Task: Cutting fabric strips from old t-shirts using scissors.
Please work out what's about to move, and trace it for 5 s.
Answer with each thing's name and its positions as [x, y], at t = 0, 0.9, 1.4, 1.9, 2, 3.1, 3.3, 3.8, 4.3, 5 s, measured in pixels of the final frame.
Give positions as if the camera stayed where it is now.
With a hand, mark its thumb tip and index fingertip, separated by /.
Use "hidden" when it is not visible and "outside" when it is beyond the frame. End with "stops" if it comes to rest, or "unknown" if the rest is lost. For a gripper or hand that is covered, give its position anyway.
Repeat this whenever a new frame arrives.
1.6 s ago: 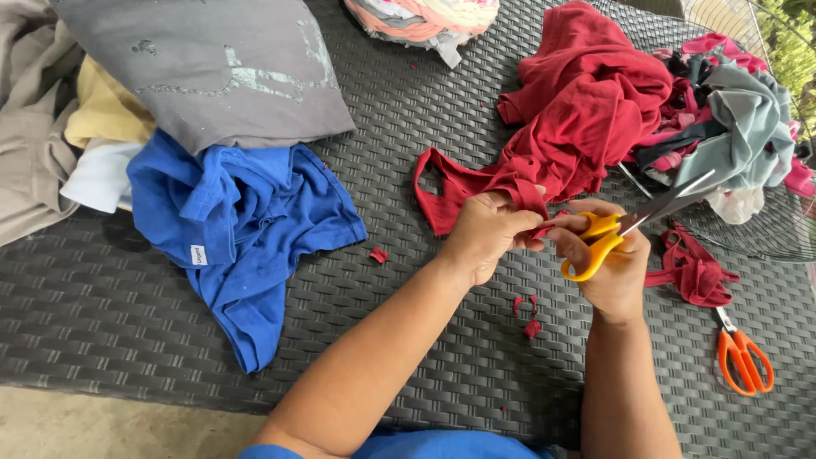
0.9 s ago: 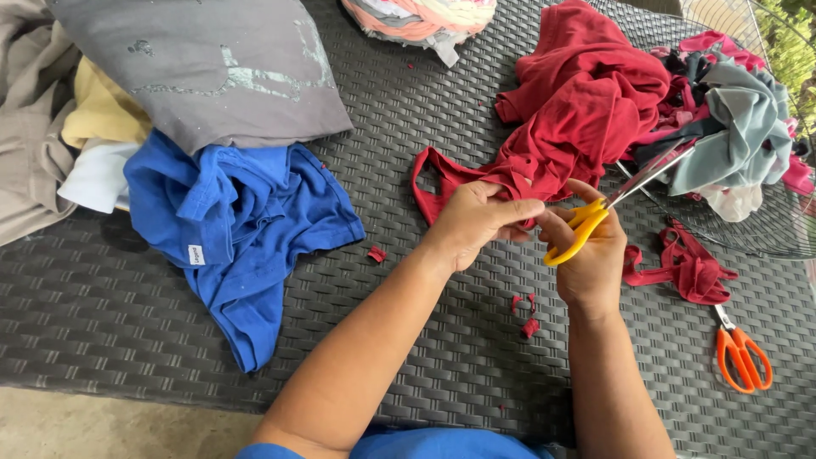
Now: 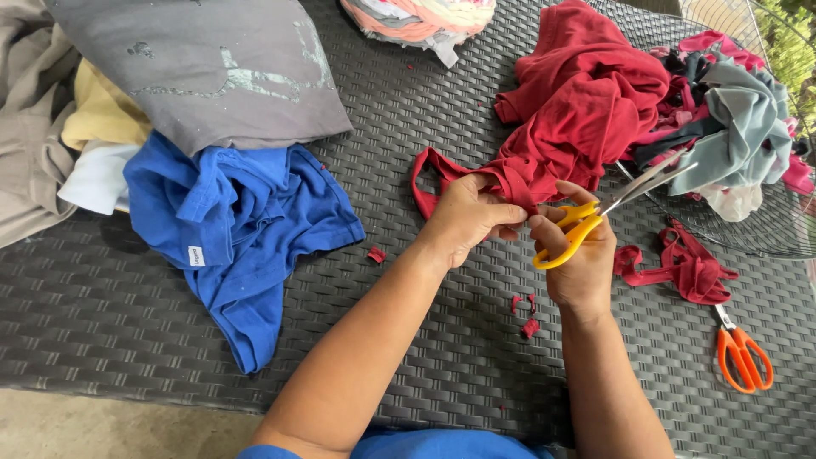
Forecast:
yellow-handled scissors: [595, 214] [519, 238] [520, 240] [519, 239] [523, 241] [517, 238] [522, 247] [565, 220] [605, 216] [601, 213]
red fabric strip: [478, 176] [481, 145] [486, 153] [484, 153] [487, 157] [483, 162] [486, 163] [477, 177] [455, 180] [457, 183]
left hand: [533, 213]/[519, 185] [510, 189]/[496, 157] [517, 201]/[503, 163] [514, 202]/[500, 161] [517, 205]/[505, 161] [510, 206]/[500, 163] [506, 201]/[495, 168] [512, 219]/[497, 195] [514, 208]/[529, 191] [529, 214]/[534, 207]
right hand: [532, 223]/[562, 188] [487, 265]/[487, 257] [491, 269]/[492, 251] [495, 270]/[495, 260] [497, 267]/[499, 264] [493, 262]/[507, 266] [496, 281]/[500, 248] [509, 236]/[536, 190] [539, 220]/[566, 192] [536, 221]/[561, 194]

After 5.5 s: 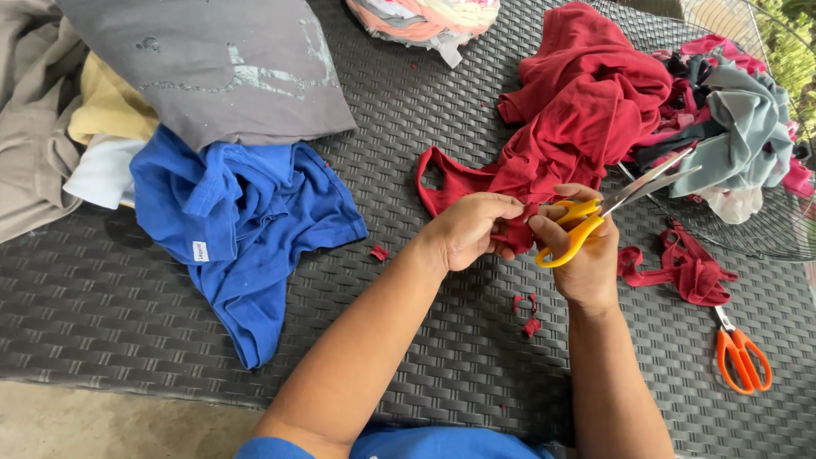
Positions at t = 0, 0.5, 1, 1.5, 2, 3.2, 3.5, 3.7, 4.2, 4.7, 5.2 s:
yellow-handled scissors: [599, 214] [600, 220] [596, 219] [660, 216] [741, 252] [519, 249] [514, 241] [552, 227] [642, 218] [662, 223] [644, 217]
red fabric strip: [459, 182] [457, 180] [457, 180] [529, 233] [554, 183] [489, 249] [484, 270] [497, 246] [532, 212] [539, 214] [526, 216]
left hand: [524, 207]/[530, 209] [528, 204]/[531, 193] [530, 215]/[539, 196] [525, 259]/[525, 233] [434, 171]/[438, 157] [440, 235]/[453, 215] [470, 286]/[485, 262] [464, 220]/[471, 214] [438, 184]/[446, 160] [448, 196]/[453, 196] [447, 183]/[453, 173]
right hand: [534, 221]/[560, 189] [537, 209]/[572, 187] [530, 211]/[568, 186] [608, 206]/[628, 193] [702, 222]/[717, 226] [498, 265]/[496, 223] [504, 253]/[504, 218] [533, 248]/[531, 209] [612, 222]/[629, 195] [631, 226]/[652, 203] [621, 234]/[636, 210]

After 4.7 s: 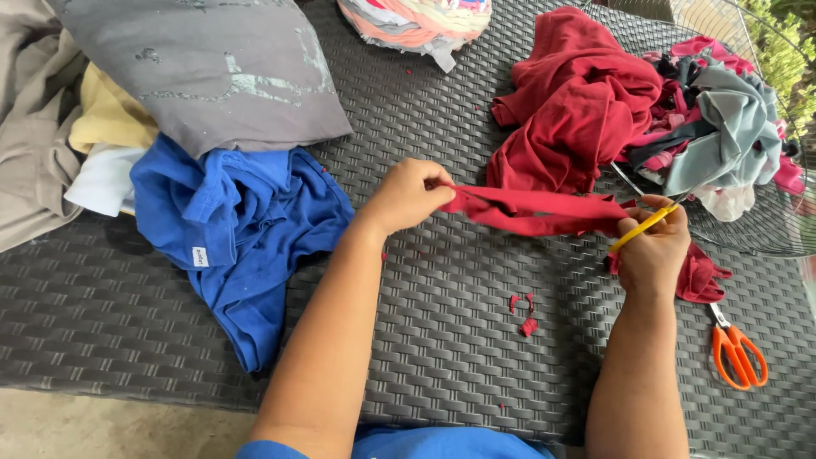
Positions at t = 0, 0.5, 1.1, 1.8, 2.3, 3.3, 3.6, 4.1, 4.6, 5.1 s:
yellow-handled scissors: [657, 218] [639, 213] [561, 213] [613, 219] [584, 224] [546, 217] [563, 217] [628, 228] [636, 217] [589, 202]
red fabric strip: [535, 212] [523, 214] [519, 220] [527, 222] [522, 223] [573, 215] [503, 209] [495, 212] [557, 235] [522, 245]
left hand: [446, 195]/[451, 196] [445, 182]/[450, 173] [501, 224]/[509, 204] [506, 207]/[523, 198] [502, 214]/[518, 199] [535, 206]/[534, 196] [447, 153]/[435, 124] [360, 138]/[360, 112] [549, 283]/[561, 199] [530, 224]/[550, 197]
right hand: [627, 222]/[647, 199] [617, 230]/[631, 206] [507, 225]/[529, 197] [539, 221]/[574, 193] [532, 223]/[557, 199] [490, 231]/[515, 188] [514, 233]/[532, 203] [600, 247]/[599, 225] [608, 205]/[611, 202] [551, 210]/[555, 194]

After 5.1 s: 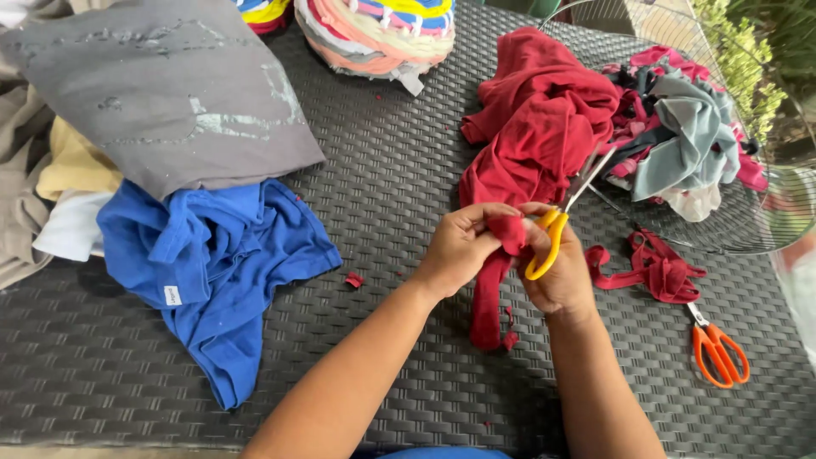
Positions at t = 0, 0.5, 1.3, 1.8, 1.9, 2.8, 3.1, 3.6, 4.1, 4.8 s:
yellow-handled scissors: [561, 215] [644, 227] [614, 94] [657, 79] [691, 72] [649, 133] [656, 158] [716, 164] [732, 157] [673, 145]
red t-shirt: [539, 122] [540, 127] [530, 136] [541, 116] [544, 100] [521, 166] [518, 166] [532, 168] [549, 162] [523, 168]
red fabric strip: [497, 261] [620, 255] hidden hidden hidden [623, 264] stops
left hand: [505, 240]/[522, 213] [469, 201]/[470, 201] [479, 220]/[492, 221] [471, 179]/[479, 181] [458, 166]/[472, 171] [430, 181]/[407, 183] [459, 212]/[465, 224] [463, 197]/[474, 190] [463, 178]/[487, 186] [445, 212]/[446, 229]
right hand: [525, 225]/[528, 210] [646, 250]/[657, 217] [573, 114]/[618, 103] [623, 69]/[638, 78] [650, 57]/[682, 55] [603, 147]/[640, 136] [619, 162]/[651, 148] [661, 161]/[697, 157] [675, 146]/[721, 143] [635, 163]/[659, 149]

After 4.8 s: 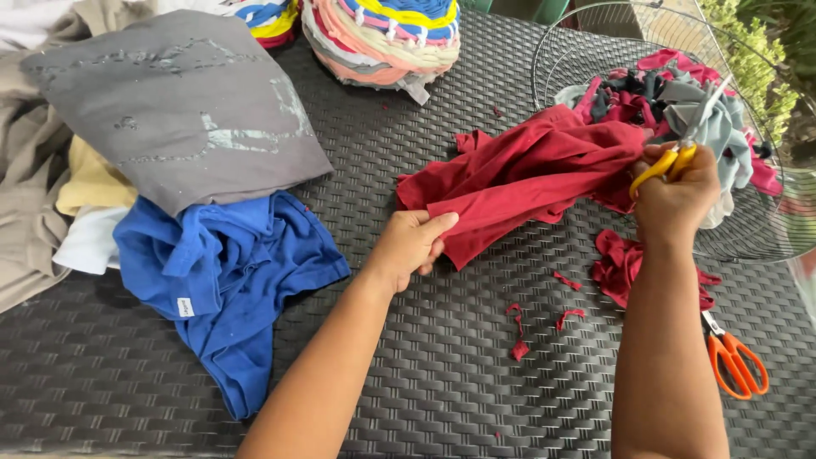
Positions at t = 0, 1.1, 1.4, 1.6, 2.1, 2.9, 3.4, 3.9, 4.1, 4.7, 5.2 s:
yellow-handled scissors: [682, 147] [527, 207] [562, 201] [566, 204] [576, 204] [560, 212] [551, 217] [566, 217] [559, 214] [562, 213] [570, 216]
left hand: [450, 217]/[452, 234] [477, 231]/[439, 203] [457, 228]/[457, 234] [479, 239]/[483, 246] [511, 266]/[501, 282] [485, 225]/[482, 221] [463, 204]/[463, 200] [468, 208]/[467, 184] [433, 198]/[419, 196] [429, 220]/[424, 214] [435, 227]/[433, 224]
right hand: [644, 165]/[668, 151] [491, 220]/[502, 208] [514, 212]/[532, 198] [516, 216]/[535, 202] [524, 206]/[544, 195] [502, 225]/[532, 207] [503, 226]/[520, 215] [515, 222]/[535, 212] [511, 225]/[530, 213] [513, 225]/[532, 212] [520, 223]/[539, 213]

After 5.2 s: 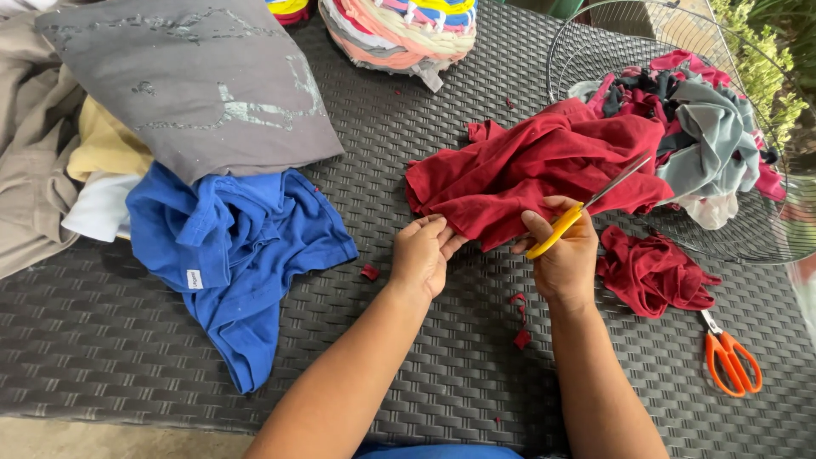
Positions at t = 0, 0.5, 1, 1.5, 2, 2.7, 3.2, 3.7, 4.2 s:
yellow-handled scissors: [579, 210] [579, 210] [568, 213] [561, 217] [588, 217] [593, 209] [607, 187] [591, 186] [512, 197]
left hand: [443, 217]/[440, 213] [450, 215]/[446, 208] [460, 203]/[453, 211] [433, 180]/[426, 182] [464, 191]/[423, 159] [478, 220]/[441, 168] [466, 211]/[424, 158] [483, 224]/[475, 187] [474, 220]/[464, 181]
right hand: [529, 215]/[548, 206] [527, 215]/[548, 205] [523, 213]/[535, 205] [517, 212]/[537, 199] [538, 208]/[562, 193] [538, 206]/[579, 182] [548, 179]/[601, 154] [544, 180]/[576, 166] [520, 227]/[532, 194]

